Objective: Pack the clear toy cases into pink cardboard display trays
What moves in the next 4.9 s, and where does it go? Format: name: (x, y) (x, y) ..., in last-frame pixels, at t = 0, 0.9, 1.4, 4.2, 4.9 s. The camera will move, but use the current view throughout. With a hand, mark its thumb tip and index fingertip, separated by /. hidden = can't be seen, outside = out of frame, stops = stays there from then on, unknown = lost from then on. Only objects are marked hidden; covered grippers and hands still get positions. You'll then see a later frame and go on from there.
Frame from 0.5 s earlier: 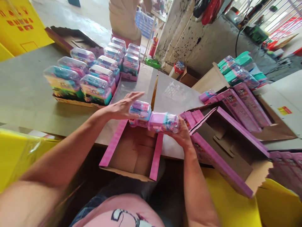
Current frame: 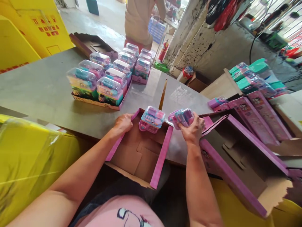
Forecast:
purple and blue clear-lidded toy case: (152, 119) (146, 115) (146, 111) (146, 113) (144, 121)
purple clear-lidded toy case: (181, 118) (179, 117) (179, 117) hidden (164, 120)
left hand: (132, 123)/(134, 117) (130, 123)/(134, 117) (142, 118)/(145, 100) (166, 146)/(165, 139) (157, 123)/(163, 111)
right hand: (178, 121)/(193, 112) (147, 122)/(153, 110) (143, 119)/(151, 107) unknown

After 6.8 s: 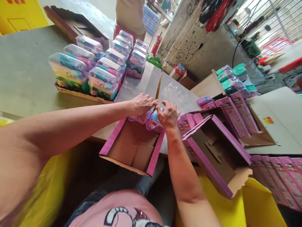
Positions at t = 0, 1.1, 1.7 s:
pink cardboard display tray: (133, 145) (139, 142) (149, 141)
purple and blue clear-lidded toy case: (139, 116) (149, 110) (149, 110)
purple clear-lidded toy case: (155, 121) (156, 117) (166, 115)
left hand: (146, 117)/(158, 102) (122, 121)/(122, 117) (130, 121)/(129, 119)
right hand: (158, 104)/(162, 104) (153, 113)/(162, 103) (139, 124)/(138, 121)

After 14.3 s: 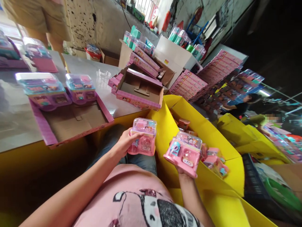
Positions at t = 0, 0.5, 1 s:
pink clear-lidded toy case: (143, 136) (102, 119) (46, 96)

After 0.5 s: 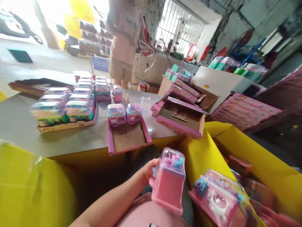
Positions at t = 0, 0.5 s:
pink clear-lidded toy case: (145, 141) (117, 120)

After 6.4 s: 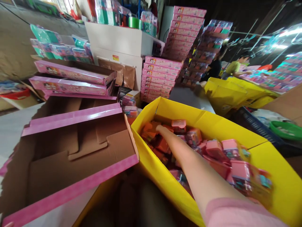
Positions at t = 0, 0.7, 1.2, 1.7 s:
pink house-shaped toy case: hidden (163, 153) outside outside

